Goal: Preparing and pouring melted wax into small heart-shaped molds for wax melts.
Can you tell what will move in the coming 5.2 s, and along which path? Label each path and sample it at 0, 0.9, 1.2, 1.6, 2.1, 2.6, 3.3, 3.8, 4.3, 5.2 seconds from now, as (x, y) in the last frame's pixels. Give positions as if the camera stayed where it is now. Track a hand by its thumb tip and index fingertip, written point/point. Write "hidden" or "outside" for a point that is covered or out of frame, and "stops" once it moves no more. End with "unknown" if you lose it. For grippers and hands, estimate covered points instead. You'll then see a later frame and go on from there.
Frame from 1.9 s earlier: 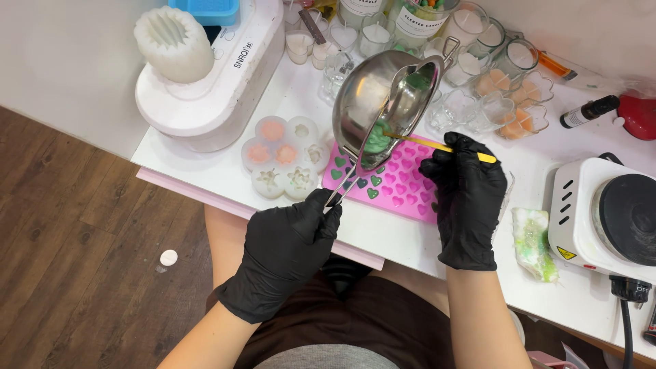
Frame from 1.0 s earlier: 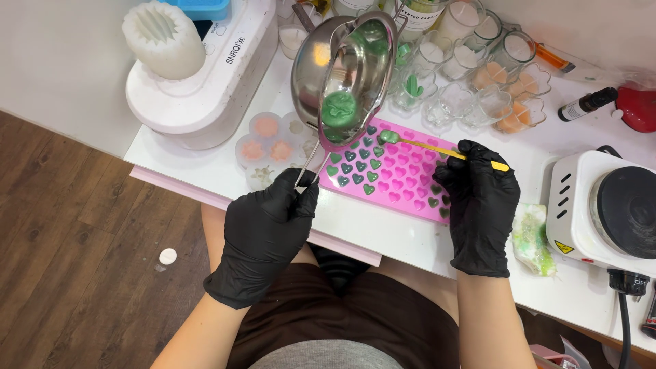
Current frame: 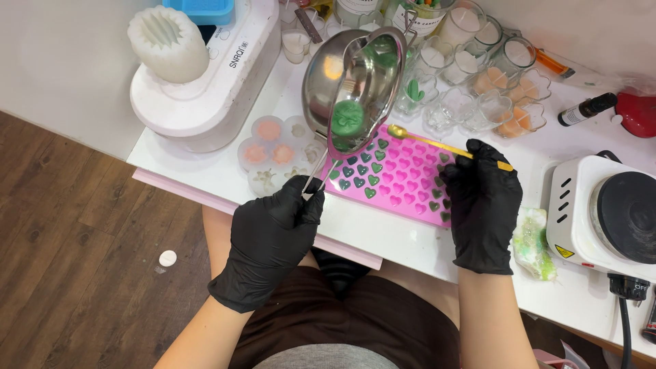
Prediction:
stainless steel melting pot: (354, 88) (373, 97) (349, 80) (347, 77) (350, 80) (374, 94) (361, 88) (334, 72) (338, 75) (370, 98)
long gold spoon: (450, 149) (439, 136) (450, 137) (450, 143) (450, 140) (436, 131) (439, 134) (444, 138) (445, 141) (432, 135)
left hand: (320, 201)/(316, 181) (334, 205)/(330, 186) (319, 198)/(317, 176) (318, 195)/(314, 174) (319, 195)/(316, 175) (329, 205)/(323, 185) (323, 200)/(321, 181) (307, 191)/(303, 171) (308, 192)/(304, 171) (328, 207)/(323, 190)
right hand: (485, 159)/(476, 147) (476, 138)/(461, 130) (491, 140)/(476, 133) (483, 146)/(474, 139) (483, 146)/(474, 137) (467, 135)/(460, 125) (478, 135)/(461, 129) (480, 143)/(469, 134) (472, 148)/(474, 136) (463, 138)/(454, 129)

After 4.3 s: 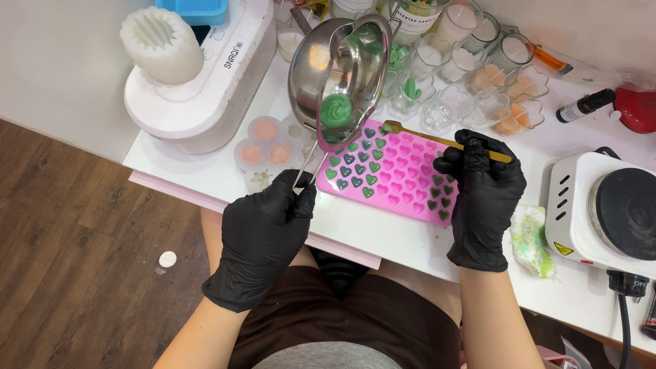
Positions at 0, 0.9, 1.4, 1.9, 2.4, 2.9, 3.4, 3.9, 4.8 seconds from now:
stainless steel melting pot: (339, 79) (372, 101) (350, 90) (342, 86) (362, 92) (379, 103) (364, 98) (358, 92) (385, 103)
long gold spoon: (447, 142) (433, 137) (447, 140) (449, 144) (445, 134) (431, 145) (449, 147) (458, 153) (438, 146)
left hand: (310, 195)/(306, 174) (330, 210)/(325, 193) (319, 202)/(314, 184) (312, 200)/(309, 179) (325, 203)/(321, 184) (334, 215)/(329, 193) (326, 207)/(320, 189) (321, 202)/(317, 186) (339, 214)/(333, 191)
right hand: (474, 150)/(475, 138) (465, 140)/(456, 131) (486, 145)/(473, 136) (484, 147)/(477, 141) (485, 141)/(472, 131) (462, 146)/(448, 137) (486, 150)/(473, 142) (490, 159)/(486, 150) (468, 150)/(458, 141)

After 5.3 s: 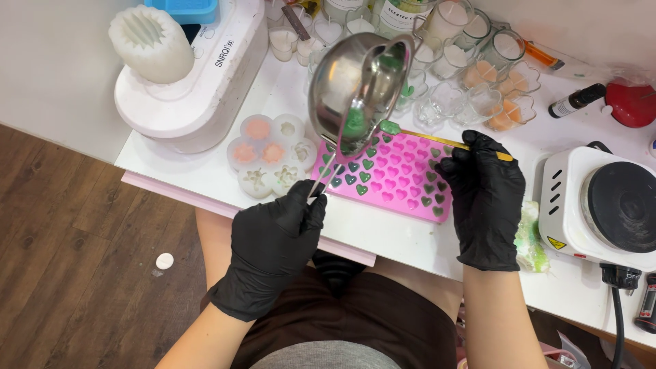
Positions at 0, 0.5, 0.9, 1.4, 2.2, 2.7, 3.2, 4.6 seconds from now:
stainless steel melting pot: (359, 90) (352, 89) (355, 89) (376, 102) (356, 90) (365, 94) (385, 106) (372, 102)
long gold spoon: (447, 142) (451, 149) (452, 144) (433, 141) (455, 150) (452, 142) (434, 149) (454, 142)
left hand: (320, 203)/(314, 183) (316, 199)/(310, 185) (317, 200)/(310, 184) (330, 212)/(324, 192) (317, 204)/(312, 183) (323, 207)/(316, 186) (336, 219)/(332, 196) (326, 211)/(319, 189)
right hand: (485, 149)/(473, 139) (482, 155)/(479, 145) (487, 151)/(480, 142) (464, 144)/(452, 138) (487, 156)/(483, 147) (491, 152)/(479, 139) (462, 149)/(450, 142) (490, 154)/(483, 142)

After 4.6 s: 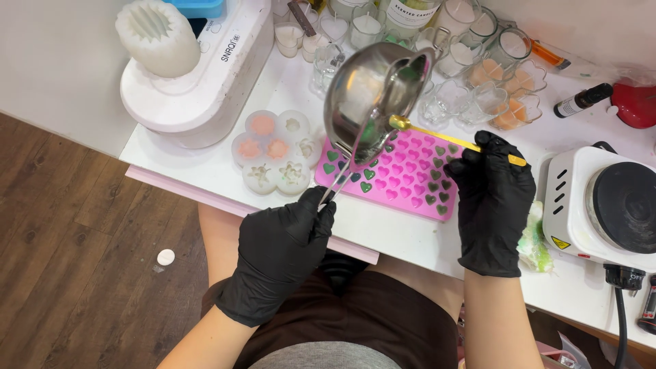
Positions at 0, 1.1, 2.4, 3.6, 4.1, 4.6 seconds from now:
stainless steel melting pot: (376, 100) (363, 90) (386, 106) (366, 95) (387, 105) (377, 103)
long gold spoon: (458, 141) (458, 156) (433, 154) (457, 157) (447, 144) (445, 153)
right hand: (495, 154)/(487, 142) (493, 163)/(486, 153) (465, 155)/(448, 148) (495, 164)/(488, 154) (474, 150)/(473, 140) (483, 156)/(470, 145)

